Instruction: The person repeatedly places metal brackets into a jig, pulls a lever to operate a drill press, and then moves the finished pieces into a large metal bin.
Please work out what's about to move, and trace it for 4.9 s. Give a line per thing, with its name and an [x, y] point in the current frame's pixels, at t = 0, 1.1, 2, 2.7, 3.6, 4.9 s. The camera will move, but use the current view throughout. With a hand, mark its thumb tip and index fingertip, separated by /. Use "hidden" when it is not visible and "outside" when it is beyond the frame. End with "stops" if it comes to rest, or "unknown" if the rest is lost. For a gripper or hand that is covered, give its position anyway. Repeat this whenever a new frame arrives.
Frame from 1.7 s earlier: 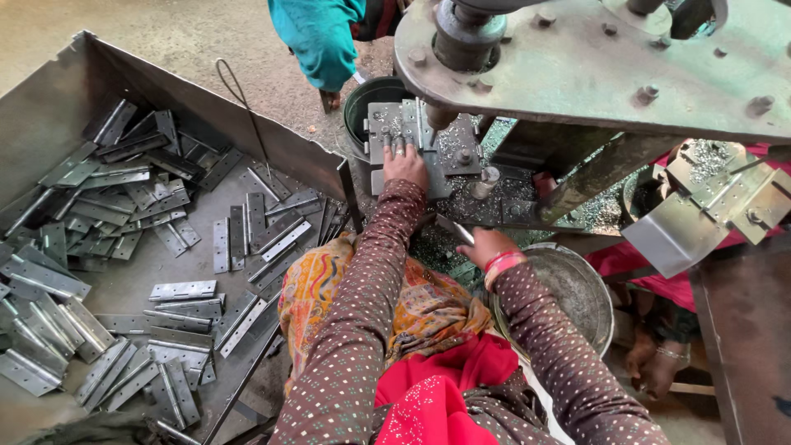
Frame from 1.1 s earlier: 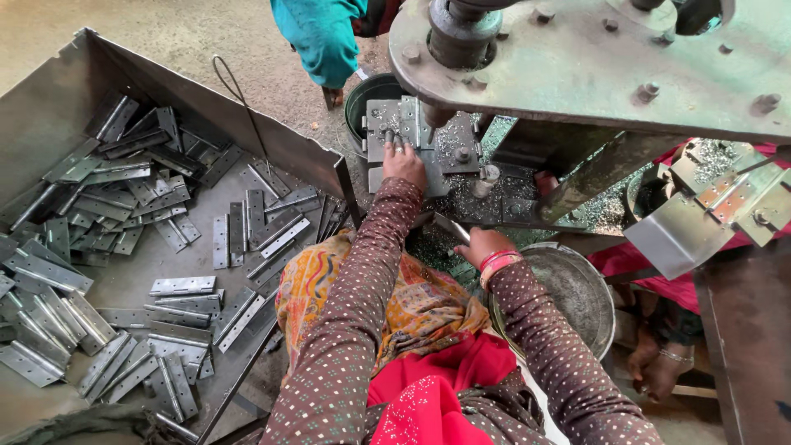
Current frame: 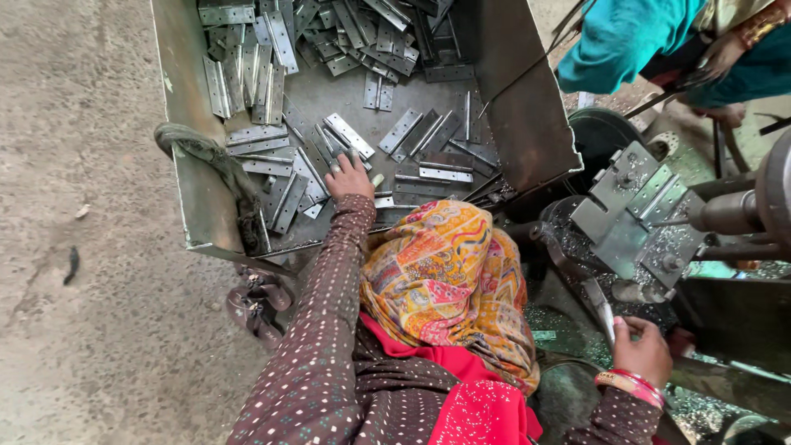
metal drill press lever: [601, 309] [602, 308] [604, 306] [609, 313] [566, 319] [561, 321]
steel hinge bracket: hidden [376, 198] [510, 192] [616, 248] [616, 223] [648, 204]
left hand: [370, 182]/[352, 157] [356, 208]/[361, 193] [480, 197]/[480, 179] [604, 283]/[596, 259] [592, 248]/[590, 236] [609, 227]/[608, 221]
right hand: [619, 320]/[631, 327] [616, 319]/[624, 322] [603, 320]/[609, 323] [599, 320]/[605, 321] [544, 333]/[553, 345] [536, 332]/[546, 343]

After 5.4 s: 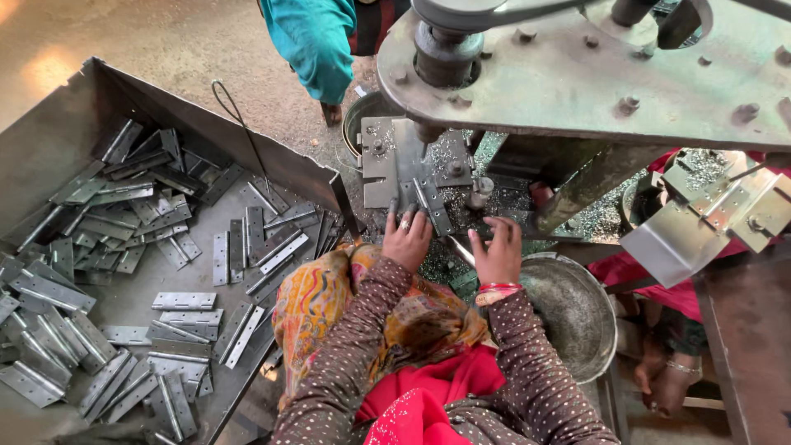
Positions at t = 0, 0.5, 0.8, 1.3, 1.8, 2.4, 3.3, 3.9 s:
metal drill press lever: [461, 251] [461, 251] [461, 251] [461, 251] [445, 259] [448, 254] [444, 253] [458, 263]
steel hinge bracket: [424, 203] [415, 187] [404, 193] [394, 198] [409, 183] [407, 168] [402, 154] [403, 141]
left hand: [428, 236]/[428, 224] [436, 203]/[430, 182] [416, 215]/[384, 190] [405, 227]/[381, 201] [414, 206]/[404, 190] [410, 193]/[404, 182] [406, 198]/[404, 184] [362, 208]/[355, 197]
right hand: [471, 235]/[488, 224] [473, 235]/[491, 225] [471, 239]/[487, 229] [465, 243]/[477, 234] [447, 276]/[465, 260] [449, 273]/[465, 268] [449, 274]/[466, 271] [461, 278]/[486, 275]

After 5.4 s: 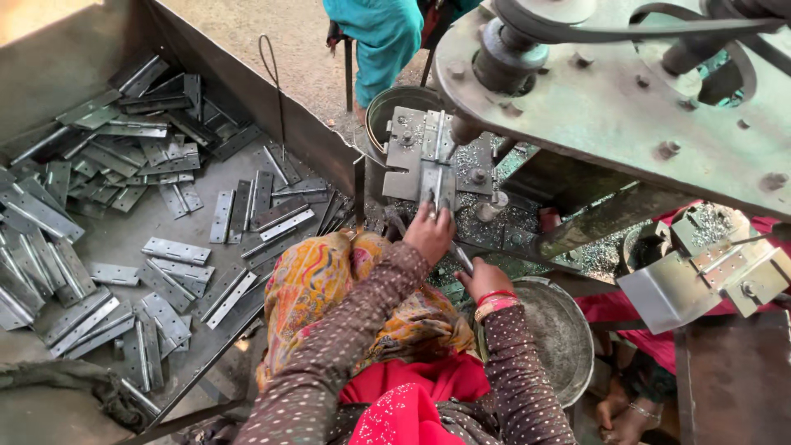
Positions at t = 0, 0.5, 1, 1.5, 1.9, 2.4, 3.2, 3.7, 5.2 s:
metal drill press lever: [461, 257] [457, 257] [460, 245] [461, 248] [450, 276] [456, 265] [462, 260] [479, 259] [479, 259]
steel hinge bracket: [438, 137] [438, 137] [437, 123] [438, 117] hidden hidden hidden hidden hidden
steel hinge bracket: [436, 189] [434, 182] [436, 173] [435, 167] [432, 169] [440, 147] [441, 139] [459, 206] [442, 178]
left hand: [448, 227]/[450, 208] [428, 212]/[427, 206] [432, 204]/[428, 193] [434, 202]/[427, 191] [431, 201]/[427, 193] [435, 185]/[432, 173] [430, 173]/[427, 170] [451, 229]/[451, 221] [438, 209]/[431, 195]
right hand: [455, 274]/[475, 273] [452, 278]/[471, 279] [457, 270]/[476, 270] [458, 271]/[476, 266] [452, 296]/[468, 299] [452, 285]/[469, 289] [454, 277]/[474, 280] [492, 239]/[519, 232] [449, 286]/[475, 265]

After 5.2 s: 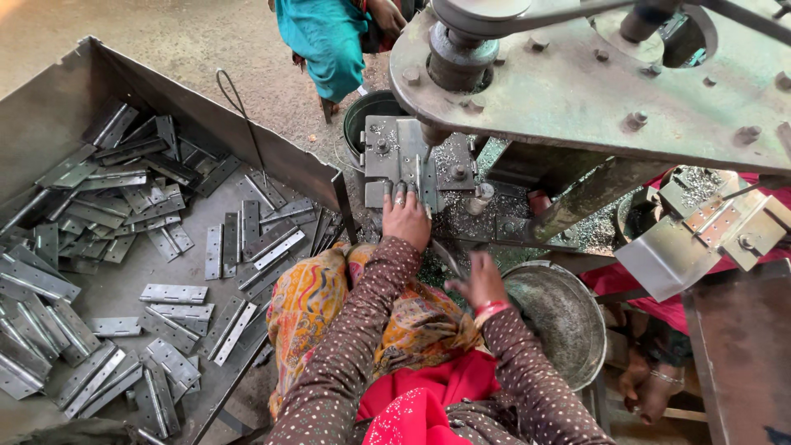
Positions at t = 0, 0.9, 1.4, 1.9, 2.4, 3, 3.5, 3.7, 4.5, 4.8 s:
steel hinge bracket: [418, 180] [418, 166] [415, 146] [411, 141] [411, 141] [411, 141] [411, 141] [411, 141] [414, 131] [410, 120]
steel hinge bracket: [154, 403] [154, 403] [154, 403] [154, 403] [154, 403] [166, 366] [373, 185] [415, 194] [418, 186] [414, 169]
left hand: [422, 211]/[413, 197] [416, 199]/[414, 191] [415, 197]/[415, 191] [410, 182]/[414, 179] [212, 336]/[191, 335] [207, 363]/[196, 370] [395, 213]/[385, 193] [412, 211]/[404, 187] [422, 216]/[415, 203] [422, 196]/[414, 185]
right hand: [446, 284]/[469, 260] [453, 283]/[470, 278] [453, 287]/[471, 284] [456, 279]/[474, 283] [475, 267]/[495, 268] [466, 270]/[484, 267] [453, 272]/[473, 268] [451, 274]/[471, 269] [454, 288]/[469, 288] [455, 272]/[474, 270]

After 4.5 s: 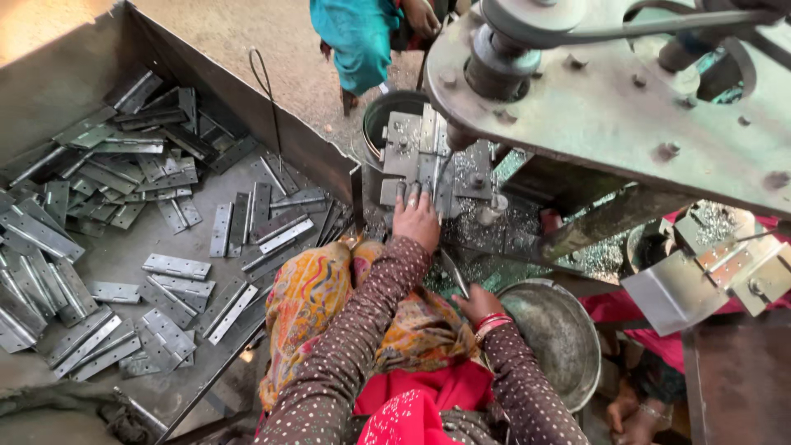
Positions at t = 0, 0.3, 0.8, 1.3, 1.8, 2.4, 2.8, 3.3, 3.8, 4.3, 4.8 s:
metal drill press lever: [455, 274] [457, 254] [460, 250] [455, 255] [455, 268] [469, 264] [469, 264] [469, 264] [453, 279] [457, 259] [460, 251]
steel hinge bracket: [434, 185] [431, 168] [435, 159] [433, 151] [435, 143] [449, 225] [415, 181] [418, 185] [434, 188] [434, 170] [438, 155]
left hand: [432, 216]/[426, 202] [433, 197]/[426, 184] [430, 199]/[428, 184] [427, 189]/[425, 182] [422, 185]/[424, 178] [452, 239]/[456, 231] [443, 211]/[442, 199] [425, 212]/[409, 192] [434, 217]/[425, 199] [432, 200]/[429, 185] [432, 197]/[430, 187]
right hand: [452, 293]/[468, 295] [456, 277]/[475, 278] [457, 269]/[479, 270] [453, 276]/[474, 276] [453, 282]/[470, 286] [494, 243]/[510, 235] [499, 246]/[514, 237] [489, 244]/[507, 237] [448, 298]/[469, 283] [457, 284]/[473, 280] [459, 274]/[480, 274]

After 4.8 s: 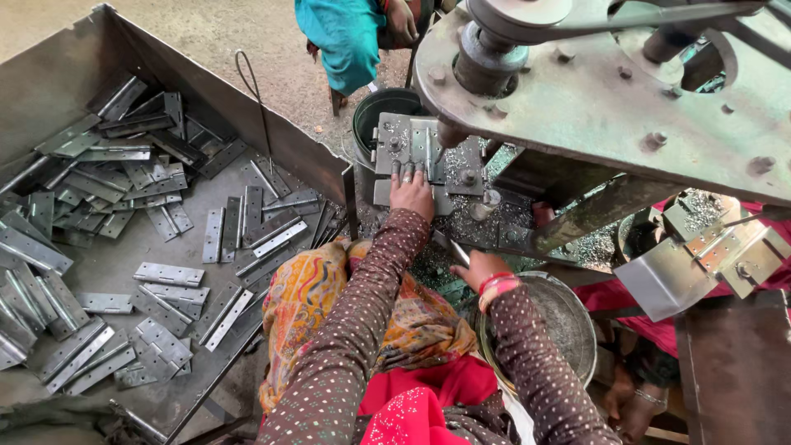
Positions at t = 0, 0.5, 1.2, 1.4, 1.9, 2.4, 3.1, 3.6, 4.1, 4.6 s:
metal drill press lever: [455, 250] [458, 250] [456, 257] [460, 259] [460, 261] [458, 258] [455, 261] [452, 273] [460, 251] [459, 251]
steel hinge bracket: [428, 156] [428, 147] [425, 141] [425, 141] [425, 141] [425, 141] [425, 141] [427, 135] [429, 124] hidden
steel hinge bracket: [162, 345] [162, 345] [162, 345] [162, 345] [170, 354] [162, 346] [426, 186] [430, 189] [430, 175] [431, 167]
left hand: [424, 197]/[422, 187] [423, 192]/[422, 189] [277, 260]/[276, 258] [193, 337]/[179, 333] [194, 372]/[162, 390] [171, 347]/[160, 334] [436, 226]/[441, 206] [428, 219]/[420, 209] [432, 205]/[425, 193] [425, 205]/[423, 199]
right hand: [454, 273]/[475, 272] [456, 273]/[477, 270] [462, 274]/[483, 278] [464, 270]/[485, 271] [466, 274]/[487, 275] [459, 275]/[479, 272] [452, 283]/[474, 279] [453, 290]/[473, 292] [459, 272]/[479, 277] [457, 271]/[479, 272]

